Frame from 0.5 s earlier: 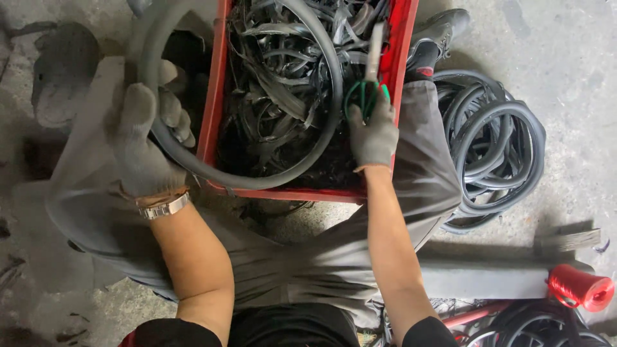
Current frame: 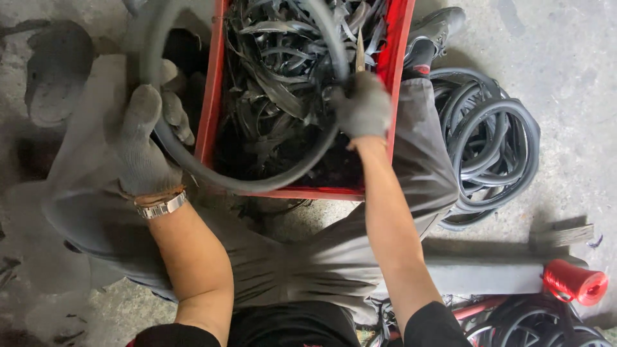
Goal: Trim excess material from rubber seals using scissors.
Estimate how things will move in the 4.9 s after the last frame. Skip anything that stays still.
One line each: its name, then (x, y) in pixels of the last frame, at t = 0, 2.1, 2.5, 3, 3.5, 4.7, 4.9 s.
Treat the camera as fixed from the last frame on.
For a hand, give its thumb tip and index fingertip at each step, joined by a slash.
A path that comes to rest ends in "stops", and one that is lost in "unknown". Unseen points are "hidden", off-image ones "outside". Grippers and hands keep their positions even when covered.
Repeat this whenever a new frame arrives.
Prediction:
green-handled scissors: (361, 69) (389, 117) stops
black rubber ring seal with ragged edge: (495, 154) (495, 154) (495, 154) (495, 154) (495, 154) (525, 165) outside
right hand: (339, 90)/(354, 86) (544, 278)/(550, 279) (439, 176)/(446, 166) (318, 188)/(323, 171) (327, 211)/(330, 202) (560, 198)/(573, 204) outside

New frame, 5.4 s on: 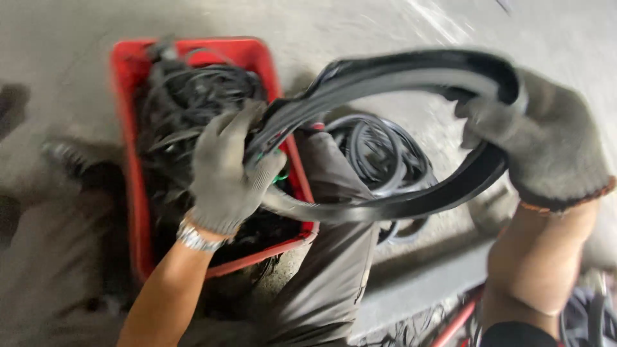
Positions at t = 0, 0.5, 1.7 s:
black rubber ring seal with ragged edge: (386, 135) (215, 119) (270, 120)
left hand: (278, 152)/(256, 110) (108, 177)/(99, 160) (91, 116)/(111, 121)
right hand: (479, 114)/(470, 102) (246, 43)/(263, 50) (328, 150)/(324, 144)

